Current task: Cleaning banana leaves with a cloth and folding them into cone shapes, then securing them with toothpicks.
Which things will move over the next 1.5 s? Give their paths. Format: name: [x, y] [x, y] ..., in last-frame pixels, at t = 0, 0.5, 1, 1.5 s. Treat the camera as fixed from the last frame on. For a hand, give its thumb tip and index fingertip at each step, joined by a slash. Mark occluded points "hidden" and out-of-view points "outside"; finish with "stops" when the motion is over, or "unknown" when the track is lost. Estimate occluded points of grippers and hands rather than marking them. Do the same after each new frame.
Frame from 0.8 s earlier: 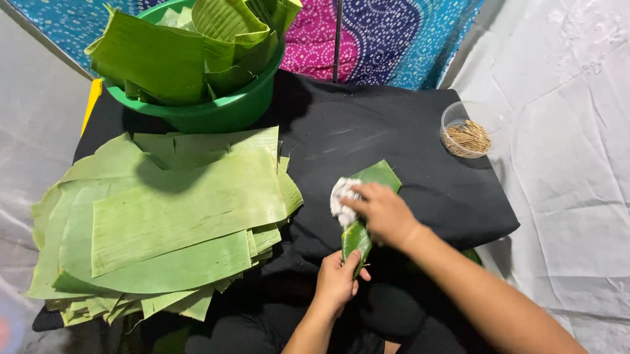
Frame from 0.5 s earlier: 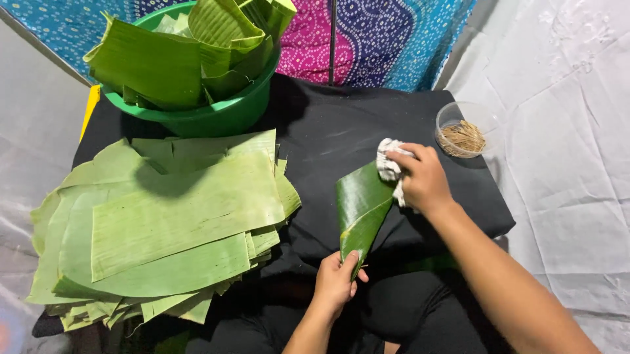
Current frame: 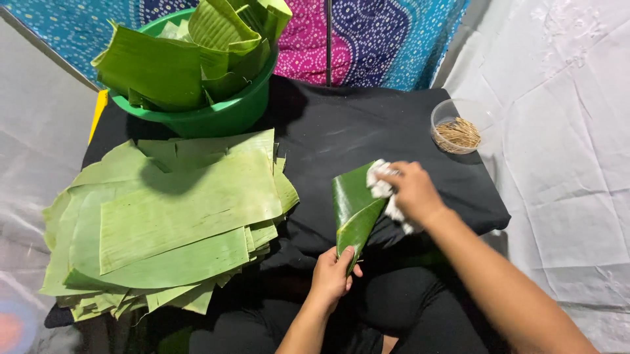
banana leaf cone: [356, 208] [371, 207] [398, 270] [426, 315]
white checkered cloth: [386, 189] [470, 224] stops
left hand: [348, 250]/[356, 258] [364, 276]/[368, 266] [370, 336]/[378, 298] outside/[405, 345]
right hand: [401, 194]/[379, 175] [410, 183]/[425, 135] [446, 256]/[456, 256] [431, 254]/[406, 265]

